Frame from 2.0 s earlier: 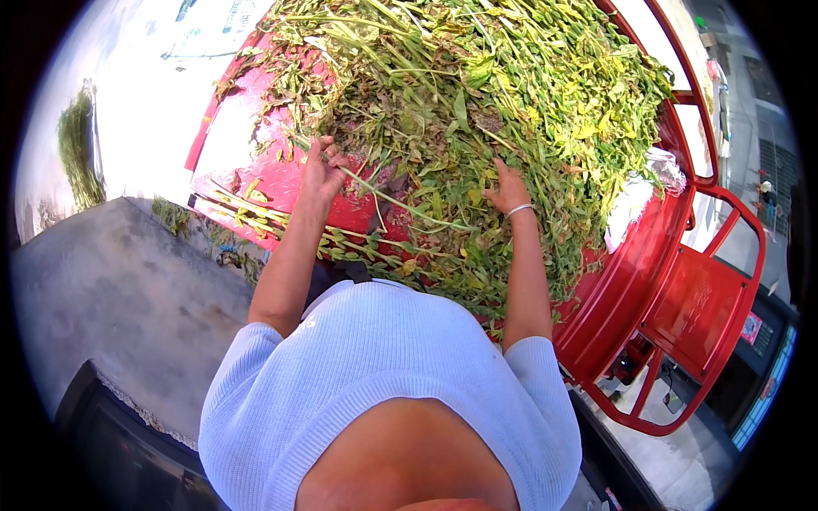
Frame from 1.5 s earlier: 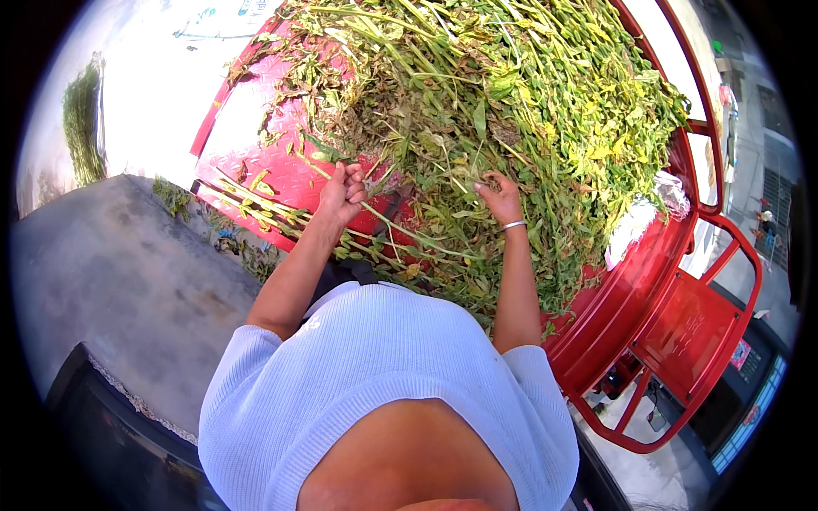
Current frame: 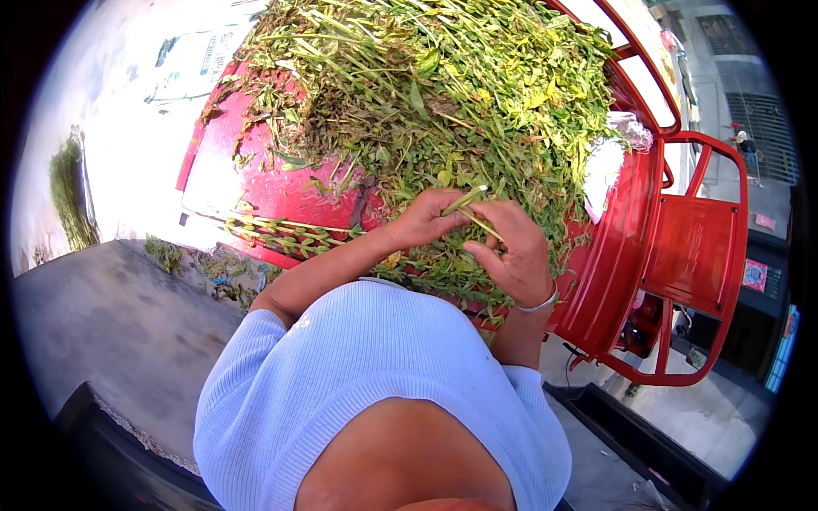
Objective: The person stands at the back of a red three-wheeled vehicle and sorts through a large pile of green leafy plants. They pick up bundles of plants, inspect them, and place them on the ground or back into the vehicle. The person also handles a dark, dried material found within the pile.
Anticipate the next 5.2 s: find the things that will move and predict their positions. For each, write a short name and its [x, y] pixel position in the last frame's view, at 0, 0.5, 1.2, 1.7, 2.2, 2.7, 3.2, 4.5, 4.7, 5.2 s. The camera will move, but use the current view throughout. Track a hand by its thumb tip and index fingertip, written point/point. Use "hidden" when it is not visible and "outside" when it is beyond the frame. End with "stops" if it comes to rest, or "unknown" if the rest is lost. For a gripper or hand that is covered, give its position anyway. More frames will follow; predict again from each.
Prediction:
green sesame stalk bunch: [463, 220] [438, 207] [341, 196] [349, 201] [370, 177] [386, 150] [370, 151] [390, 165] [431, 189] [487, 208]
long green sesame stalk: hidden hidden hidden [361, 72] [474, 20] [502, 37] [457, 46] hidden hidden hidden
left hand: [470, 220]/[469, 217] [431, 200]/[427, 225] [260, 155]/[278, 154] [275, 152]/[289, 153] [335, 99]/[344, 91] [326, 76]/[343, 76] [274, 90]/[291, 86] [246, 98]/[282, 106] [242, 111]/[286, 121] unknown
right hand: [477, 238]/[485, 203] [473, 221]/[484, 221] [406, 152]/[419, 124] [421, 151]/[431, 136] [485, 158]/[491, 129] [500, 156]/[512, 137] [483, 152]/[489, 137] [545, 235]/[531, 236] [506, 235]/[482, 232] [607, 282]/[601, 269]

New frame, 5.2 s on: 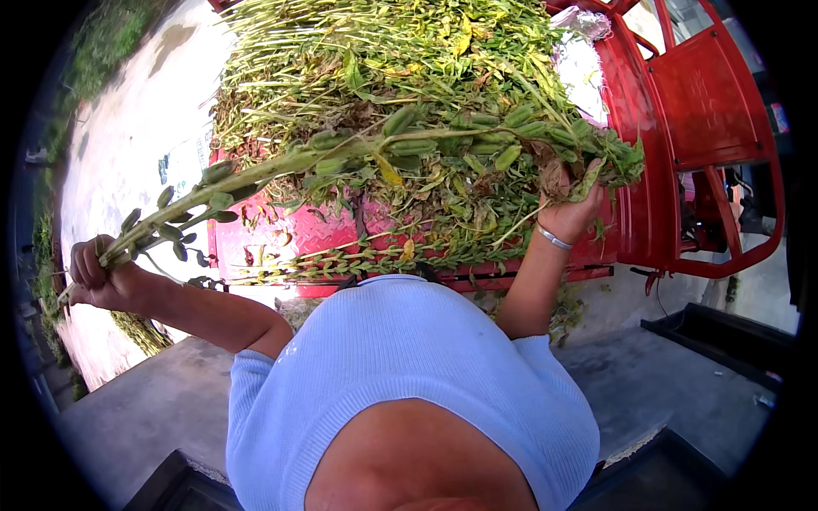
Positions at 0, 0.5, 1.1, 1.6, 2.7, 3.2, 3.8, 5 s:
green sesame stalk bunch: [351, 148] [387, 170] [399, 179] [383, 264] [342, 252] hidden hidden hidden
green sesame stalk bunch: hidden hidden [378, 159] [378, 159] [334, 182] [291, 184] [295, 189] [316, 186]
left hand: [69, 301]/[91, 284] [237, 182]/[259, 178] [241, 204]/[263, 204] [247, 280]/[260, 286] [271, 253]/[249, 259] [245, 198]/[255, 188] [248, 185]/[250, 168] [253, 185]/[254, 186]
right hand: [601, 164]/[589, 154] [509, 197]/[502, 198] [487, 277]/[499, 257] [418, 288]/[416, 286] [391, 174]/[389, 160] [379, 146]/[383, 121] [393, 178]/[384, 168] [388, 178]/[384, 169]

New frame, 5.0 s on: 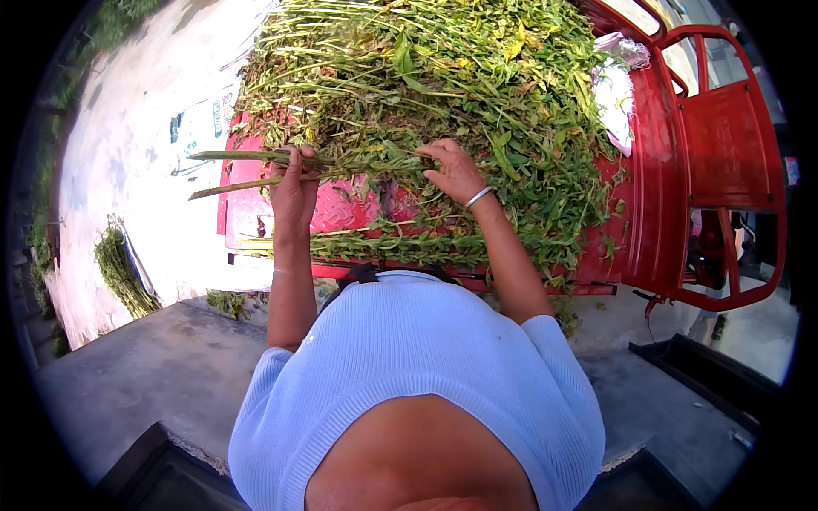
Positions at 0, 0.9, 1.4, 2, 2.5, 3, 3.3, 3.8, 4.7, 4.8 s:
green sesame stalk bunch: [364, 164] [421, 161] [361, 200] [390, 244] [380, 231] hidden hidden hidden hidden hidden
green sesame stalk bunch: hidden hidden hidden hidden hidden [387, 156] [405, 168] [395, 182] [380, 129] [384, 127]
left hand: [294, 152]/[295, 152] [195, 169]/[247, 193] [133, 240]/[159, 249] [290, 223]/[289, 230] [303, 227]/[277, 219] [355, 190]/[347, 186] [336, 137]/[347, 138] [318, 151]/[328, 147] [325, 105]/[339, 106] [323, 103]/[338, 106]
right hand: [432, 168]/[429, 158] [522, 219]/[484, 204] [584, 172]/[552, 131] [493, 249]/[496, 264] [461, 190]/[469, 180] [430, 159]/[428, 144] [445, 173]/[444, 155] [432, 164]/[437, 159] [454, 158]/[463, 151] [470, 153]/[470, 152]

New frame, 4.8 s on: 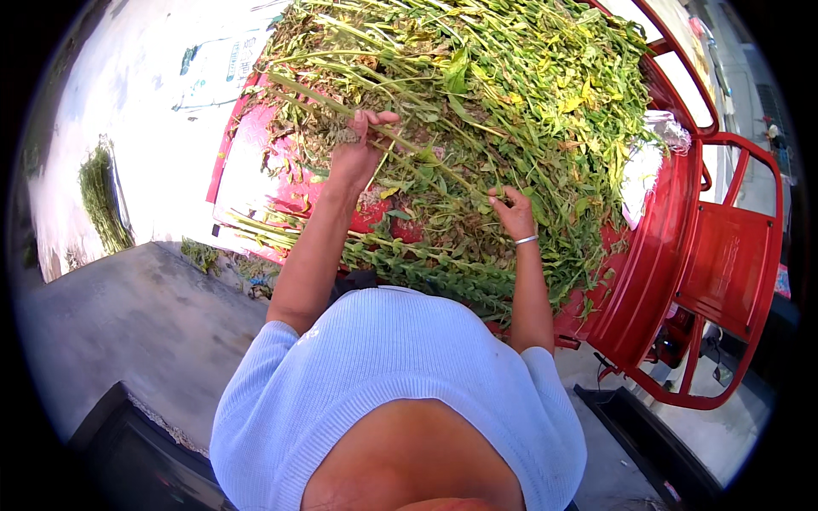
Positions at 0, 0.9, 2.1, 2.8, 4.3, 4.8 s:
green sesame stalk bunch: [415, 151] [436, 215] [376, 252] [385, 244] hidden hidden
green sesame stalk bunch: hidden hidden hidden hidden [435, 107] [487, 83]
left hand: [359, 112]/[375, 121] [150, 138]/[172, 157] [374, 266]/[377, 239] [385, 175]/[371, 161] [377, 160]/[350, 165] [377, 156]/[375, 150]
right hand: [492, 200]/[492, 197] [570, 252]/[579, 246] [405, 270]/[416, 262] [417, 273]/[423, 255] [489, 161]/[495, 140] [544, 155]/[550, 138]

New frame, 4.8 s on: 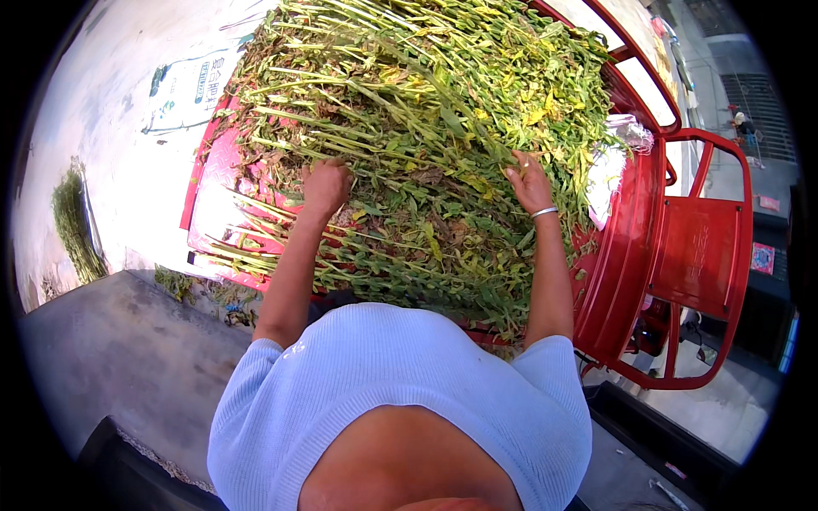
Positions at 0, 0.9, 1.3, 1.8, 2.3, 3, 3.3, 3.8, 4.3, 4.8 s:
green sesame stalk bunch: [454, 102] [476, 227] [442, 242] [443, 242] [431, 242] [339, 268] [345, 271] hidden hidden hidden
left hand: [349, 179]/[346, 172] [410, 179]/[420, 187] [380, 219]/[385, 198] [374, 198]/[375, 200] [306, 177]/[327, 214] [240, 228]/[239, 233] [267, 237]/[231, 240] [302, 213]/[283, 204] [315, 175]/[333, 176] [321, 188]/[301, 187]
right hand: [511, 168]/[516, 152] [431, 244]/[445, 245] [383, 205]/[383, 194] [532, 247]/[556, 240] [511, 256]/[525, 243] [389, 286]/[396, 268] [382, 285]/[384, 253] [423, 214]/[431, 193] [435, 221]/[440, 201] [417, 183]/[428, 173]

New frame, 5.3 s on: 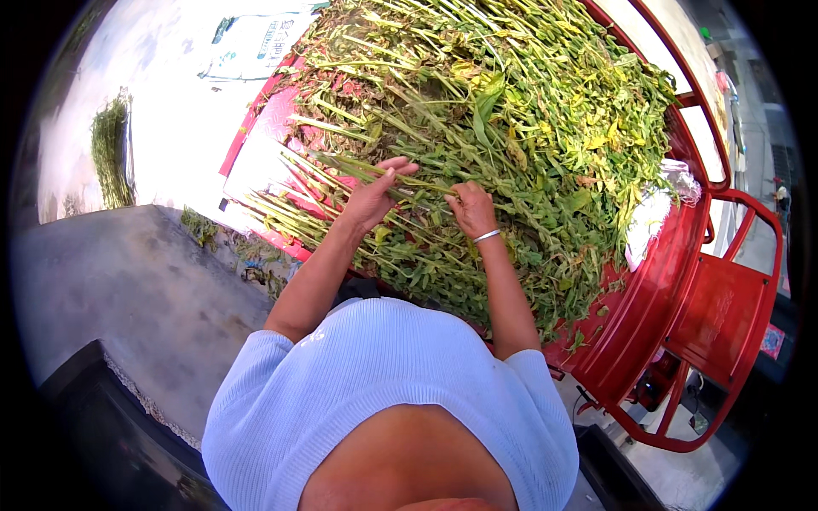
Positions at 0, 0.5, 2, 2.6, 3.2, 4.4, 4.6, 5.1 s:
green sesame stalk bunch: [428, 189] [424, 193] [449, 204] [448, 192] [445, 222] [450, 253] [459, 245] [437, 233]
large yellow-green leaf: hidden hidden hidden hidden hidden [454, 206] [540, 324] hidden
left hand: [393, 169]/[405, 160] [389, 173]/[400, 170] [401, 193]/[408, 191] [383, 163]/[395, 164] [390, 176]/[384, 177] [384, 220]/[376, 219] [378, 203]/[374, 207] [391, 210]/[381, 211]
right hand: [450, 195]/[456, 191] [449, 188]/[451, 193] [562, 138]/[566, 137] [492, 188]/[498, 183] [468, 244]/[479, 232] [475, 232]/[477, 247] [533, 343]/[540, 344] [467, 190]/[475, 171]

